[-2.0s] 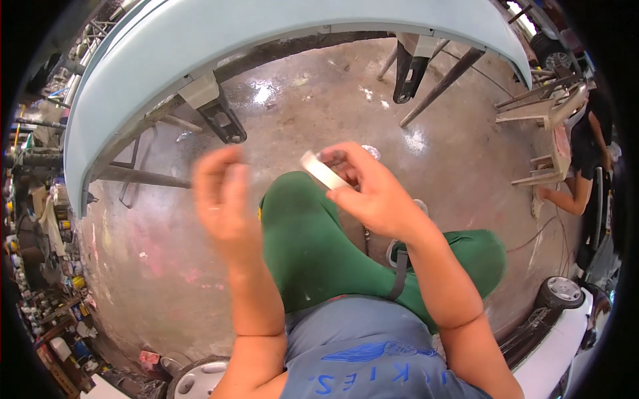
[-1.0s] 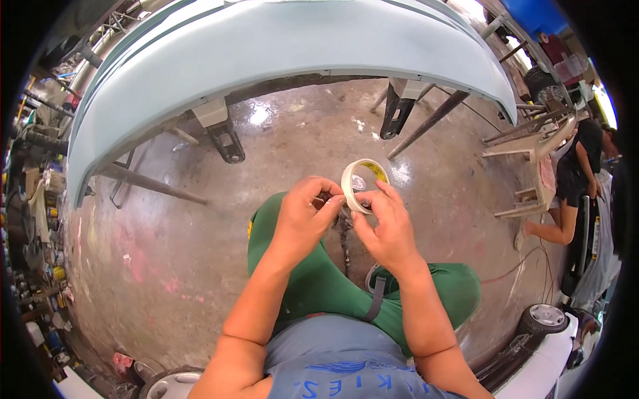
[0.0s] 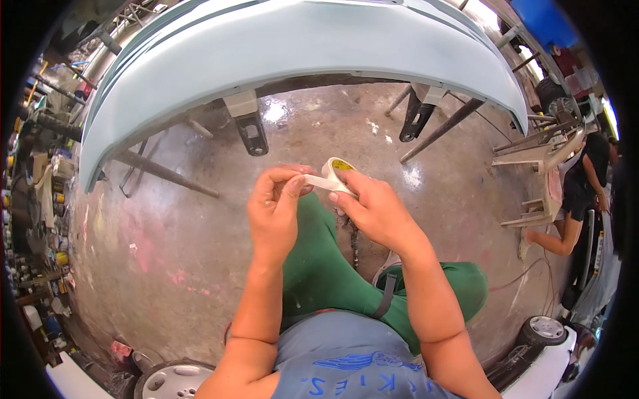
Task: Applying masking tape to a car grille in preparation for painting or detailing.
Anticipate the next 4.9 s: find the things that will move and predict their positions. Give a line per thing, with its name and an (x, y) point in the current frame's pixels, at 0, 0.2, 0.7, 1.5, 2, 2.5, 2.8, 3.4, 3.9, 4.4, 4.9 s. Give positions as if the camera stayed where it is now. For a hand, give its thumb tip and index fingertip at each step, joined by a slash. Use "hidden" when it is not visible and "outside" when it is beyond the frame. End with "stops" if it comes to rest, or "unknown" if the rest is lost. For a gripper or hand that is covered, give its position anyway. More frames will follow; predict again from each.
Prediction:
masking tape roll: (341, 177) (328, 172) (315, 208) (280, 164) (275, 147) (269, 213) (258, 199) (329, 180) (343, 181) (357, 176) (357, 179)
strip of masking tape: (316, 182) (303, 181) (264, 172) (243, 126) (247, 110) stops
left hand: (298, 177)/(298, 176) (279, 177)/(280, 176) (225, 179)/(226, 178) (217, 131)/(215, 133) (225, 108)/(219, 109) (196, 150)/(199, 127) (191, 132)/(220, 102) (292, 191)/(291, 175) (310, 200)/(309, 191) (317, 187)/(315, 181) (331, 181)/(327, 178)
right hand: (336, 194)/(342, 188) (326, 191)/(329, 184) (307, 192)/(320, 180) (278, 119)/(278, 122) (272, 99)/(275, 98) (267, 164)/(260, 133) (256, 134)/(248, 92) (337, 206)/(329, 183) (337, 208)/(338, 199) (342, 202)/(348, 197) (352, 203)/(354, 184)

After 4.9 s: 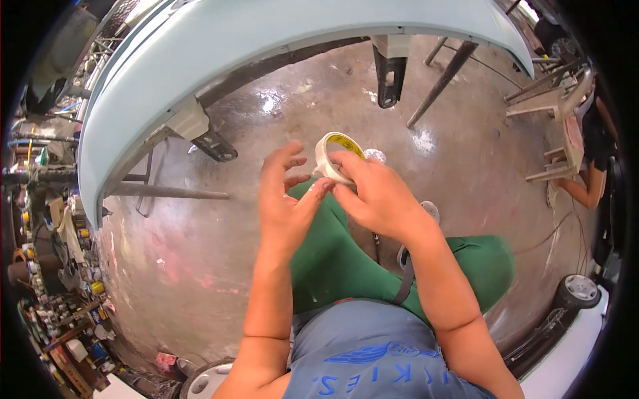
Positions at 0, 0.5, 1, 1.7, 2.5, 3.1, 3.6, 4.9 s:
masking tape roll: (339, 160) (344, 158) (404, 165) (430, 113) (398, 104) (409, 139) (428, 119) (436, 121)
strip of masking tape: hidden (307, 174) (362, 105) (395, 61) (359, 51) (372, 53) (391, 52) (391, 52)
left hand: (313, 168)/(307, 165) (283, 172)/(282, 171) (321, 102)/(324, 99) (356, 61)/(349, 58) (328, 59)/(323, 59) (328, 75)/(328, 57) (416, 137)/(411, 121) (409, 139)/(404, 134)
right hand: (339, 187)/(338, 166) (331, 181)/(334, 161) (413, 111)/(409, 110) (432, 67)/(424, 72) (395, 56)/(392, 56) (402, 85)/(386, 62) (439, 154)/(434, 127) (426, 152)/(425, 131)

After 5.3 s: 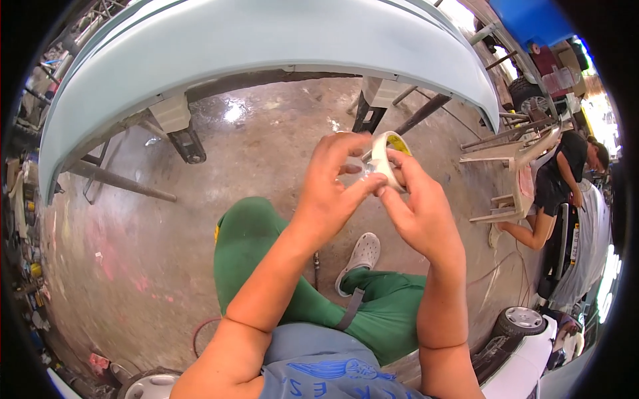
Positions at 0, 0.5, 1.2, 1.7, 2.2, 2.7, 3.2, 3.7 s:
masking tape roll: (391, 161) (375, 165) (395, 164) (392, 153) (390, 149) (387, 186) (386, 172) (414, 192)
strip of masking tape: hidden (351, 166) (366, 117) (364, 105) (362, 102) (373, 107) stops
left hand: (373, 169)/(371, 161) (314, 144)/(314, 145) (344, 114)/(329, 110) (338, 103)/(323, 98) (335, 94)/(315, 93) (356, 121)/(358, 95) (338, 150)/(342, 146) (365, 195)/(367, 185)
right hand: (383, 186)/(387, 164) (375, 186)/(376, 168) (400, 123)/(392, 126) (398, 111)/(390, 111) (389, 102)/(394, 91) (390, 144)/(384, 104) (394, 170)/(393, 155) (392, 213)/(397, 206)

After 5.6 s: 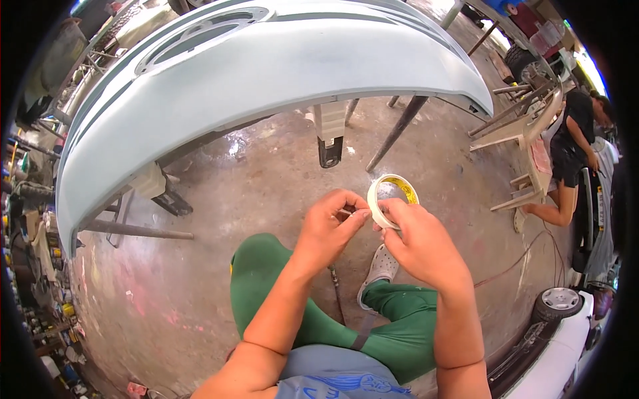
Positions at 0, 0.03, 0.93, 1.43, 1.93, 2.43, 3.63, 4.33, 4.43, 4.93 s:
masking tape roll: (393, 200) (395, 200) (393, 195) (378, 197) (365, 206) (353, 195) (340, 203) (333, 206) (333, 209) (335, 213)
strip of masking tape: hidden hidden hidden hidden hidden (322, 202) (344, 150) (339, 145) (336, 144) (338, 132)
left hand: (366, 212)/(365, 207) (366, 211)/(365, 206) (363, 209)/(362, 207) (347, 212)/(346, 216) (333, 198)/(330, 193) (276, 192)/(276, 191) (337, 137)/(334, 133) (337, 132)/(328, 129) (334, 127)/(316, 133) (311, 120)/(289, 140)
right hand: (392, 229)/(384, 212) (391, 228)/(384, 211) (388, 229)/(379, 206) (374, 228)/(373, 216) (366, 234)/(369, 219) (364, 212)/(362, 202) (339, 158)/(331, 170) (335, 150)/(323, 166) (328, 159)/(323, 176) (337, 182)/(334, 135)

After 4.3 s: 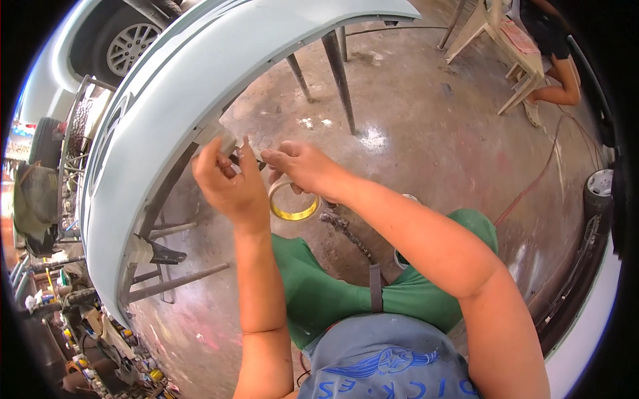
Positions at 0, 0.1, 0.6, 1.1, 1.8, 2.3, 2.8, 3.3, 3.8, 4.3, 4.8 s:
masking tape roll: (294, 199) (300, 199) (291, 206) (315, 189) (301, 155) (302, 167) (305, 178) (298, 179) (312, 188) (336, 130) (372, 122)
strip of masking tape: (251, 151) (250, 150) (238, 143) (231, 140) stops
strip of masking tape: hidden hidden hidden hidden hidden hidden hidden (288, 200) (268, 170) (314, 124) (336, 133)
left hand: (248, 138)/(233, 143) (242, 137)/(226, 153) (220, 144)/(210, 172) (256, 191)/(253, 190) (269, 174)/(239, 170) (293, 190)/(285, 181) (293, 196)/(292, 191) (290, 204)/(289, 199) (273, 178)/(262, 168) (323, 144)/(329, 139) (346, 167)/(348, 156)
right hand: (265, 150)/(270, 166) (268, 159)/(279, 173) (279, 178)/(254, 139) (326, 188)/(310, 168) (311, 169)/(302, 137) (317, 200)/(312, 186) (319, 215)/(307, 197) (311, 212)/(302, 197) (316, 205)/(316, 185) (336, 166)/(330, 151) (339, 159)/(357, 152)

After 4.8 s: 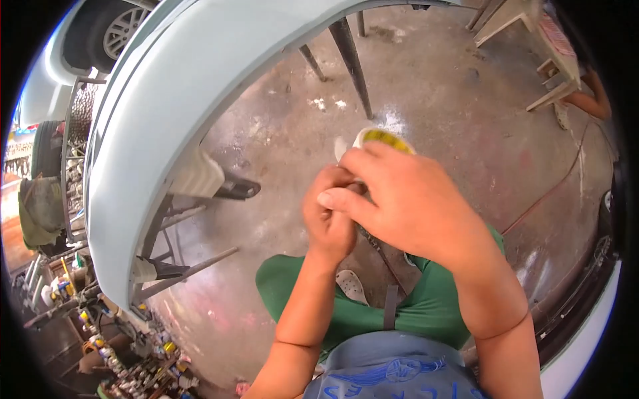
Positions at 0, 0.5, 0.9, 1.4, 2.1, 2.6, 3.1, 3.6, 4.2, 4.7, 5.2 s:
masking tape roll: (384, 146) (391, 193) (421, 372) outside hidden hidden hidden hidden hidden hidden hidden
strip of masking tape: (340, 150) (349, 222) (405, 398) outside hidden hidden hidden hidden hidden hidden hidden
left hand: (350, 192)/(353, 180) (364, 235)/(365, 241) outside unknown
right hand: (339, 196)/(363, 180) (385, 212)/(376, 209) outside/(398, 381) outside unknown

